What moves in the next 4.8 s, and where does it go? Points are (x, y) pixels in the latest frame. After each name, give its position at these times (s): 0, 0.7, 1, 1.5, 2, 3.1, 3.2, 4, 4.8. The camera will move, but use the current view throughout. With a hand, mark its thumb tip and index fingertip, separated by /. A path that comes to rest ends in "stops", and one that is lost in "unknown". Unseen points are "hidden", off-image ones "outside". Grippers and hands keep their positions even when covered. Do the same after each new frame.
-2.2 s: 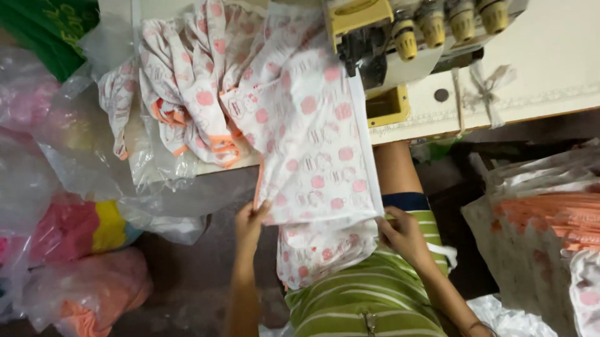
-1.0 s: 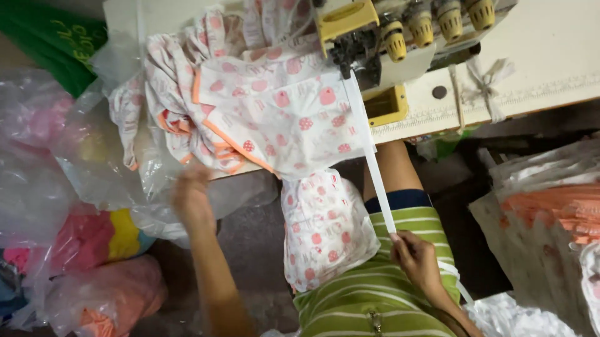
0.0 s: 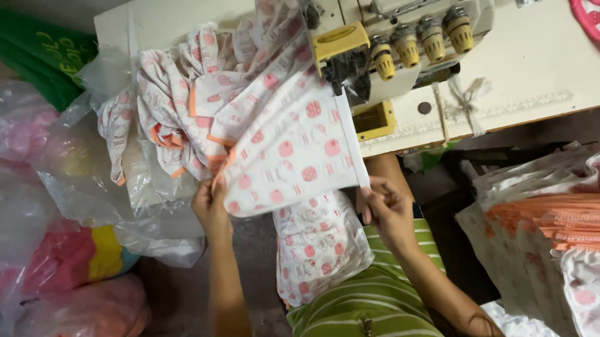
white elastic strip: (352, 140) (353, 138) (382, 164) (403, 165) (344, 142) (363, 142) (363, 139) (344, 136) (352, 143)
pink-print underwear with orange trim: (286, 145) (266, 86) (241, 91) (255, 82) stops
pink-print underwear with orange trim: (321, 245) (321, 245) (321, 245) (328, 221) (375, 238) (304, 213) (303, 218) (306, 196) (312, 158)
left hand: (219, 178)/(220, 183) (235, 120)/(227, 118) (234, 135)/(224, 124) (303, 170)/(303, 169) (290, 169)/(291, 156) (326, 104)/(317, 95) (325, 114)/(320, 103) (327, 120)/(329, 103) (281, 191)/(273, 188)
right hand: (364, 188)/(362, 177) (365, 190)/(362, 192) (430, 252)/(428, 258) (443, 260)/(456, 261) (396, 220)/(397, 209) (373, 146)/(376, 125) (357, 136)/(360, 118) (354, 180)/(344, 176) (366, 212)/(367, 217)

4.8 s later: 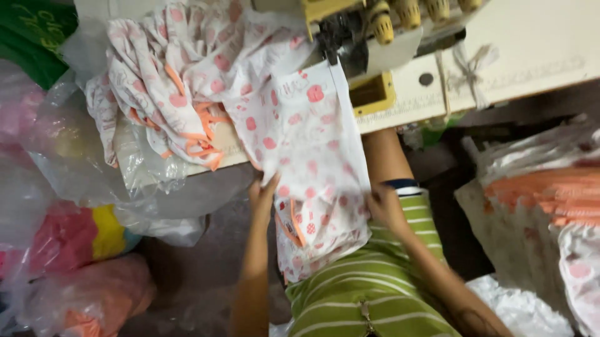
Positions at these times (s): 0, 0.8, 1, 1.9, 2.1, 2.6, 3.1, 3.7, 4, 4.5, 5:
white elastic strip: (352, 126) (349, 112) (343, 95) (357, 147) (349, 124) (359, 136) (347, 102) (358, 126) (380, 138) (398, 145) (374, 138)
pink-print underwear with orange trim: (309, 145) (285, 132) (271, 114) (284, 111) (285, 105) (296, 149) (274, 111) (268, 64) (226, 58) (237, 102) (237, 102)
pink-print underwear with orange trim: hidden (322, 231) (322, 231) (322, 231) (322, 231) (322, 231) (322, 231) (322, 231) (322, 231) (312, 211) (319, 216)
heap of pink-print garments: (155, 89) (155, 89) (155, 89) (155, 89) (155, 89) (155, 89) (155, 89) (157, 90) (131, 105) (154, 120) (154, 120)
left hand: (279, 177)/(272, 174) (194, 136)/(194, 140) (176, 104)/(176, 112) (268, 167)/(263, 169) (266, 167)/(260, 163) (235, 200)/(235, 208) (202, 134)/(200, 140) (243, 73)/(217, 44) (182, 82)/(137, 78) (298, 185)/(304, 189) (301, 164)/(299, 159)
right hand: (365, 197)/(366, 202) (358, 156)/(355, 140) (348, 122)/(348, 108) (371, 217)/(370, 230) (353, 168)/(357, 170) (373, 205)/(367, 199) (354, 132)/(355, 118) (379, 189)/(377, 193) (428, 222)/(429, 227) (440, 212)/(449, 196) (363, 211)/(358, 199)

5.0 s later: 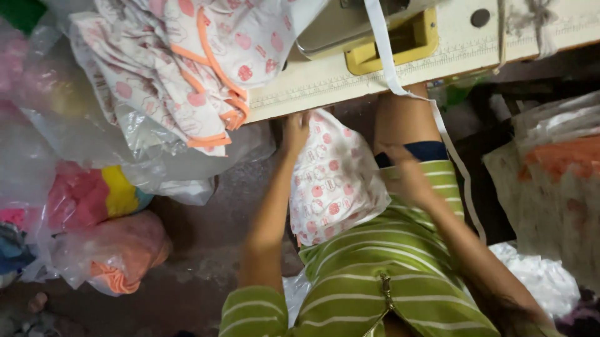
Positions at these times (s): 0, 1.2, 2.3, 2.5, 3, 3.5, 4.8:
white elastic strip: (398, 91) (397, 36) (378, 96) (378, 87) (368, 47) (378, 101) (363, 27)
pink-print underwear with orange trim: (336, 178) (316, 166) (324, 109) (317, 103) (310, 84) (297, 54) (259, 31)
left hand: (313, 121)/(311, 115) (354, 41)/(360, 16) (269, 169)/(268, 174) (245, 155)/(246, 160) (191, 86)/(186, 90) (240, 136)/(239, 132) (174, 48)/(175, 59)
right hand: (380, 172)/(375, 160) (408, 53)/(399, 73) (394, 185)/(387, 182) (392, 171)/(386, 157) (376, 80)/(378, 57) (399, 181)/(395, 181) (368, 46)/(375, 31)

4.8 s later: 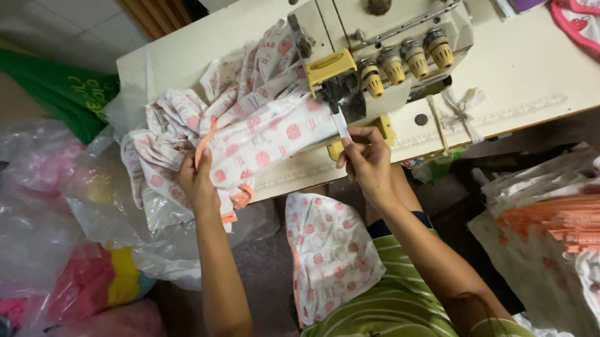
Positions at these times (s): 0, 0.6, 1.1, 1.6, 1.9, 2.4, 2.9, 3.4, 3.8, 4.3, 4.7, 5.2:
white elastic strip: (342, 128) (383, 177) (370, 165) (378, 161) (370, 164) (361, 147) stops
pink-print underwear with orange trim: (267, 136) (221, 109) (243, 150) stops
heap of pink-print garments: (169, 145) (171, 181) (176, 162) stops
left hand: (205, 149)/(205, 156) (262, 135)/(264, 138) (302, 206)/(305, 182) (386, 214)/(395, 197) (334, 189)/(338, 181) (351, 202)/(357, 202) (309, 213)/(313, 212) (330, 195)/(326, 191) (302, 187)/(299, 181) (322, 190)/(320, 186) (323, 202)/(326, 196) (312, 230)/(313, 227)
right hand: (346, 141)/(350, 132) (432, 255)/(430, 259) (412, 214)/(411, 220) (442, 243)/(445, 241) (427, 235)/(434, 224) (389, 224)/(389, 211) (395, 232)/(393, 219) (386, 246)/(382, 235) (333, 302)/(316, 286) (341, 280)/(334, 270) (352, 276)/(343, 265) (365, 261)/(358, 248)

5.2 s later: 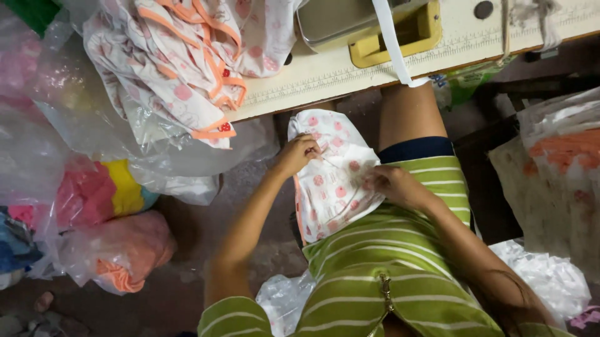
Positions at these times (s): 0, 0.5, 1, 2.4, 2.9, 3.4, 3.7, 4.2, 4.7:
white elastic strip: (395, 51) (395, 51) (395, 51) (395, 51) (396, 47) (386, 63) (389, 79) (382, 76) (395, 77)
pink-print underwear with orange trim: (333, 176) (334, 178) (335, 179) (222, 174) (330, 121) (326, 112) (331, 105) (324, 97) (317, 106)
left hand: (319, 155)/(320, 153) (331, 140)/(337, 134) (333, 138)/(331, 135) (67, 110)/(82, 110) (357, 0)/outside (369, 29)/(373, 5) (342, 72)/(340, 51) (285, 139)/(280, 141) (233, 132)/(233, 140)
right hand: (374, 190)/(368, 177) (374, 193)/(369, 184) (375, 185)/(369, 172) (330, 226)/(332, 219) (402, 99)/(413, 80) (398, 123)/(388, 129) (402, 160)/(395, 165) (385, 145)/(384, 144) (402, 148)/(395, 133)

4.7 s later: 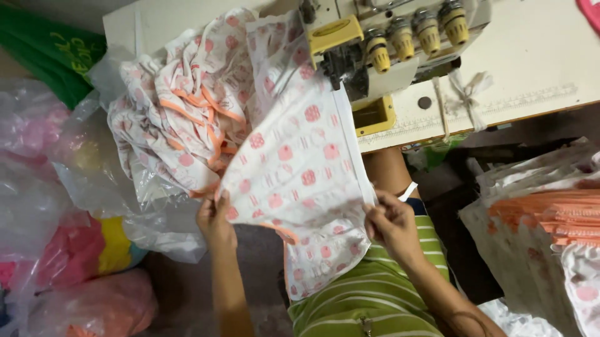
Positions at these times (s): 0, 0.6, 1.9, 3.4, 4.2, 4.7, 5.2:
white elastic strip: (356, 150) (347, 123) (350, 133) (359, 153) (362, 141) (362, 141) (346, 118)
pink-print underwear with orange trim: (300, 168) (274, 123) (292, 148) (223, 102) stops
pink-print underwear with orange trim: (323, 262) (323, 262) (323, 262) (322, 226) (321, 233) (232, 202) (277, 191)
left hand: (225, 191)/(224, 198) (173, 124)/(170, 114) (225, 181)/(226, 185) (322, 177)/(325, 179) (324, 178)/(328, 174) (205, 117)/(204, 109) (326, 116)/(330, 102)
right hand: (367, 207)/(361, 194) (352, 155)/(352, 149) (359, 181)/(356, 171) (434, 202)/(436, 192) (344, 211)/(348, 185) (322, 261)/(327, 249) (348, 126)/(348, 126)

